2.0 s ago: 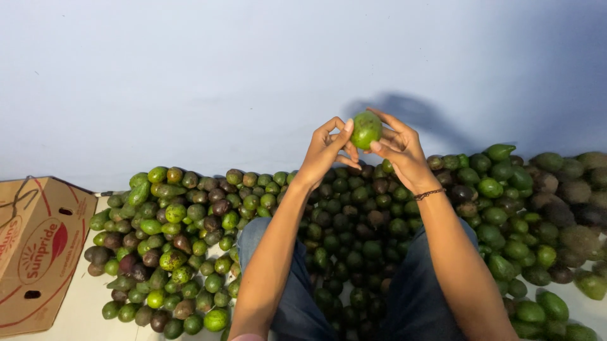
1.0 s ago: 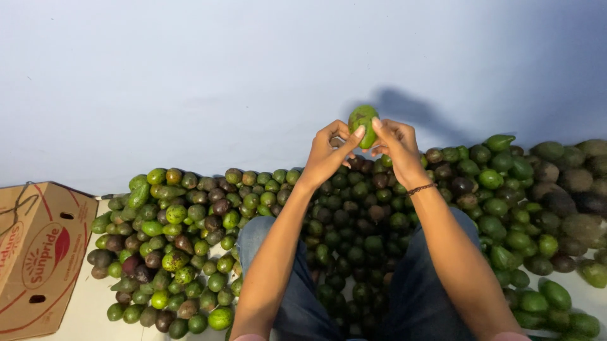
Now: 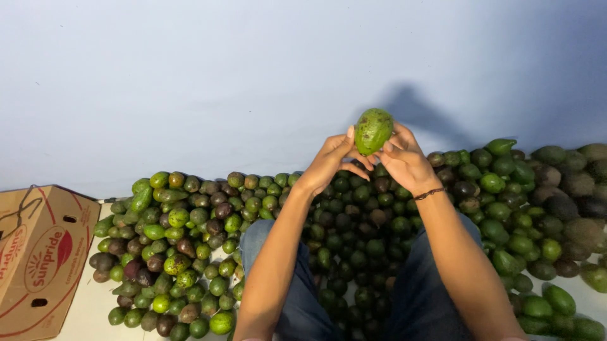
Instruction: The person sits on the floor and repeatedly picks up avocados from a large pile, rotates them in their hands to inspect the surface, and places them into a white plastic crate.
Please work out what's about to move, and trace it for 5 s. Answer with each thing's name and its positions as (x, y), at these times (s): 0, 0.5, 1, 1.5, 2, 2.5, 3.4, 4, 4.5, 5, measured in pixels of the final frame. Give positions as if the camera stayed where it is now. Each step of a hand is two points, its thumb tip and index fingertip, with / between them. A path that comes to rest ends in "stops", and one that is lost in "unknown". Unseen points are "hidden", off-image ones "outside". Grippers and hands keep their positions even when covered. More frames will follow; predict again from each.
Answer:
green avocado with brown scuffs: (374, 131) (368, 132) (364, 131) (410, 154) outside outside outside hidden hidden hidden
pear-shaped green avocado with a brown patch: hidden hidden hidden hidden hidden hidden hidden (504, 267) (492, 187) (349, 140)
left hand: (355, 129)/(376, 147) (354, 124)/(366, 150) (353, 127)/(361, 141) (343, 139)/(345, 158) (358, 134)/(353, 128) (353, 141)/(353, 138) (349, 139)/(349, 140) (341, 145)/(342, 144) (341, 149)/(343, 145) (329, 135)/(334, 141)
right hand: (385, 144)/(375, 128) (379, 140)/(373, 119) (378, 137)/(381, 120) (418, 152)/(415, 138) outside outside outside (495, 271)/(514, 253) (473, 192)/(488, 187) (344, 146)/(352, 131)

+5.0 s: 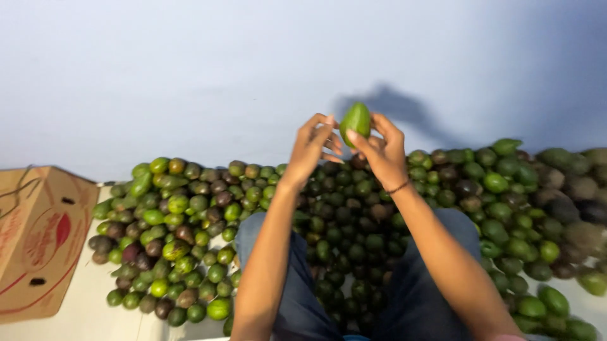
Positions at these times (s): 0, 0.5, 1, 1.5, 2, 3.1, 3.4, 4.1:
pear-shaped green avocado with a brown patch: (356, 124) (351, 138) (358, 133) (361, 127) (364, 130) (370, 132) (378, 127) (383, 125)
left hand: (336, 118)/(340, 124) (334, 114)/(341, 128) (359, 132)/(356, 116) (351, 122)/(359, 118) (358, 127)/(356, 125) (363, 130)/(367, 129) (363, 135)/(362, 130) (368, 132)/(371, 136)
right hand: (351, 130)/(359, 115) (347, 152)/(353, 121) (357, 145)/(364, 112) (376, 129)/(375, 111) (376, 133)/(373, 117) (382, 133)/(376, 120) (390, 128)/(385, 119) (371, 140)/(385, 118)

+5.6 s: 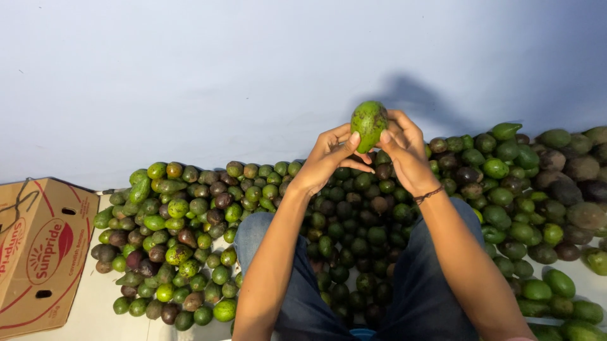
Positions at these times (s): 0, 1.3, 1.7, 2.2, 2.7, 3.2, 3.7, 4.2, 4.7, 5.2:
pear-shaped green avocado with a brown patch: (369, 125) (364, 125) (357, 131) (358, 136) (360, 129) (357, 141) (366, 120) (366, 126) (356, 136) (363, 129)
left hand: (363, 132)/(376, 133) (365, 138)/(355, 114) (350, 122)/(357, 114) (358, 129)/(351, 123) (354, 126)/(355, 113) (348, 123)/(354, 115) (355, 129)/(355, 110) (362, 137)/(359, 113) (360, 130)/(359, 115) (361, 135)/(358, 99)
right hand: (381, 131)/(376, 117) (365, 137)/(376, 112) (368, 131)/(365, 111) (364, 133)/(364, 124) (362, 139)/(359, 118) (367, 143)/(357, 129) (382, 126)/(373, 116) (368, 135)/(373, 127) (358, 145)/(369, 120) (377, 137)/(368, 112)

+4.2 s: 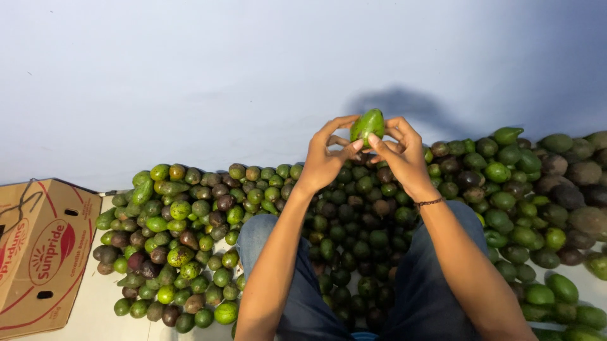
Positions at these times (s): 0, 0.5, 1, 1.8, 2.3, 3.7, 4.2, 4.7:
pear-shaped green avocado with a brown patch: (368, 129) (359, 139) (365, 132) (360, 132) (396, 177) outside hidden hidden
left hand: (364, 140)/(361, 116) (362, 133)/(361, 118) (363, 138)/(360, 103) (350, 124)/(356, 111) (377, 163)/(371, 161) (354, 146)/(357, 140) (347, 140)/(349, 137) (324, 140)/(324, 136)
right hand: (370, 138)/(375, 130) (360, 148)/(371, 124) (379, 140)/(370, 115) (369, 141)/(376, 117) (399, 185)/(401, 155) outside unknown

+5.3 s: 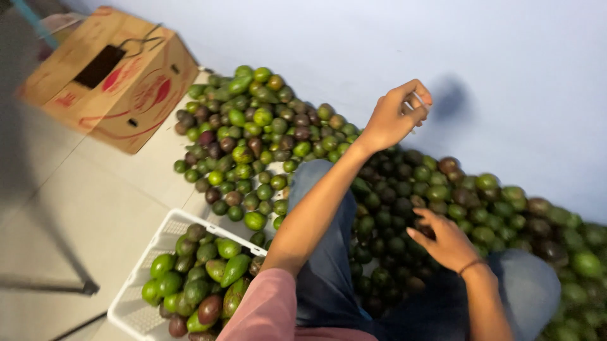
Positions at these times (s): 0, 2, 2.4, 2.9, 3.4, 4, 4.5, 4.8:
speckled green avocado with a dark tip: (243, 154) (243, 154) (243, 154) (240, 152) (356, 92) (494, 182) (486, 185) (477, 187)
left hand: (421, 112)/(426, 108) (246, 144)/(233, 134) (242, 182)/(231, 167) (250, 152)/(232, 155) (362, 106)/(340, 90) (497, 215)/(485, 155) (491, 207)/(502, 163) (471, 162)/(481, 185)
right hand: (409, 232)/(413, 211) (442, 267)/(450, 248) (440, 267)/(451, 252) (438, 265)/(452, 256) (445, 214)/(449, 188) (491, 193)/(508, 161) (480, 198)/(500, 165) (469, 203)/(494, 168)

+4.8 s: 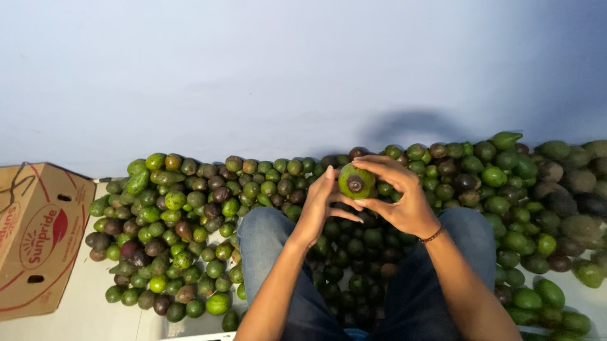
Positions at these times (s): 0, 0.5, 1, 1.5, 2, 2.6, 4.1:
speckled green avocado with a dark tip: (357, 181) (347, 177) (357, 178) (354, 175) (355, 169) (352, 171) outside
left hand: (332, 169)/(359, 178) (343, 185)/(338, 156) (347, 188)/(341, 155) (351, 190)/(344, 158) (352, 182)/(342, 157) (346, 178)/(339, 163) outside
right hand: (355, 200)/(354, 162) (361, 201)/(358, 154) (356, 201)/(363, 156) (366, 182)/(364, 152) (360, 184)/(371, 154) (356, 185)/(367, 159) (364, 201)/(362, 186)

